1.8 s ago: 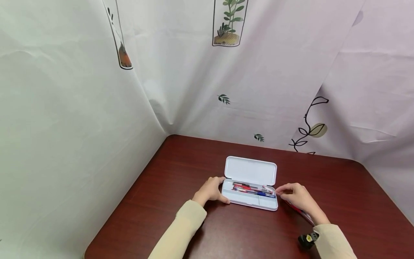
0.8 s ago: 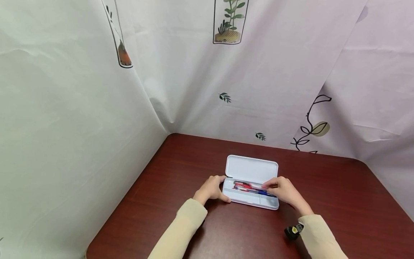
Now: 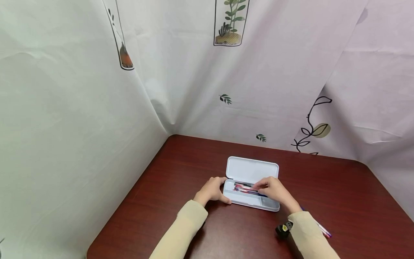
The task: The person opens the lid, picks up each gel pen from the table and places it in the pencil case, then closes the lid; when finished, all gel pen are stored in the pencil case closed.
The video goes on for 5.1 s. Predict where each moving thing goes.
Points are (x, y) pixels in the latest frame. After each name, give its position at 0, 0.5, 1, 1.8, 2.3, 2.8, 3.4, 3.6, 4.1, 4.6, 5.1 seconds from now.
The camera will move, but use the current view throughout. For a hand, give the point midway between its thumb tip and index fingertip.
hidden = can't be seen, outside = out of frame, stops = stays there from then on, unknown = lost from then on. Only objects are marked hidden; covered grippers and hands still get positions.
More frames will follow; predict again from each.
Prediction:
right hand: (255, 192) (253, 188) (256, 187) (263, 189) (269, 192) (274, 194) (283, 196) (286, 198) (292, 201) (298, 205) (300, 208)

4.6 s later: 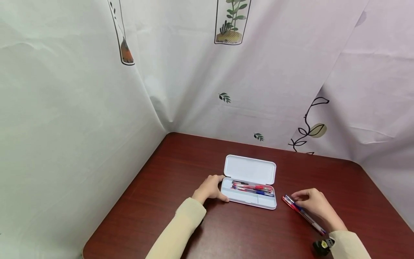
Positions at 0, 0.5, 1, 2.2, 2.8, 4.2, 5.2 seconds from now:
blue gel pen: (303, 212) (304, 211) (305, 212) (305, 211) (300, 200) (274, 189) (261, 184)
right hand: (294, 203) (297, 206) (298, 208) (298, 208) (293, 199) (268, 188) (254, 185)

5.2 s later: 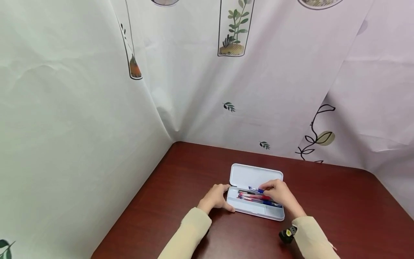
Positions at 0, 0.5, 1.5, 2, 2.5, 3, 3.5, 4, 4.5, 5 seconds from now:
blue gel pen: (267, 193) (261, 193) (255, 192) stops
right hand: (260, 194) (254, 194) (256, 187) (266, 191) (271, 195) (279, 199) (288, 205) (295, 212) (301, 218) (304, 222)

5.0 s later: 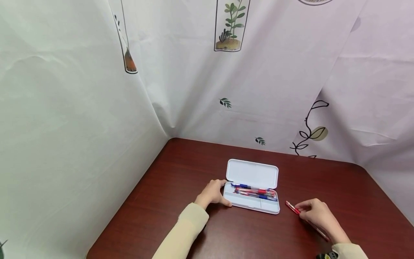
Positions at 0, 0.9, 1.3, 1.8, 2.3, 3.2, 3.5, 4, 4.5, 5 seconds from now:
red gel pen: (307, 219) (301, 211) (295, 207) (286, 202) (277, 199) (261, 194) (256, 193) stops
right hand: (299, 215) (292, 209) (287, 206) (279, 202) (270, 200) (254, 194) (251, 194) (246, 188) (250, 175) (252, 165)

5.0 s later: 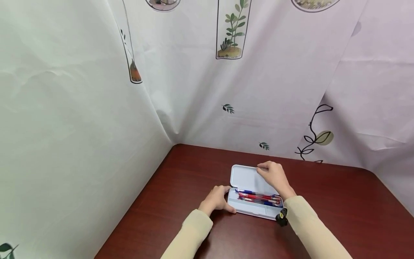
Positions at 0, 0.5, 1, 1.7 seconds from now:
right hand: (256, 170) (255, 170) (255, 183) unknown

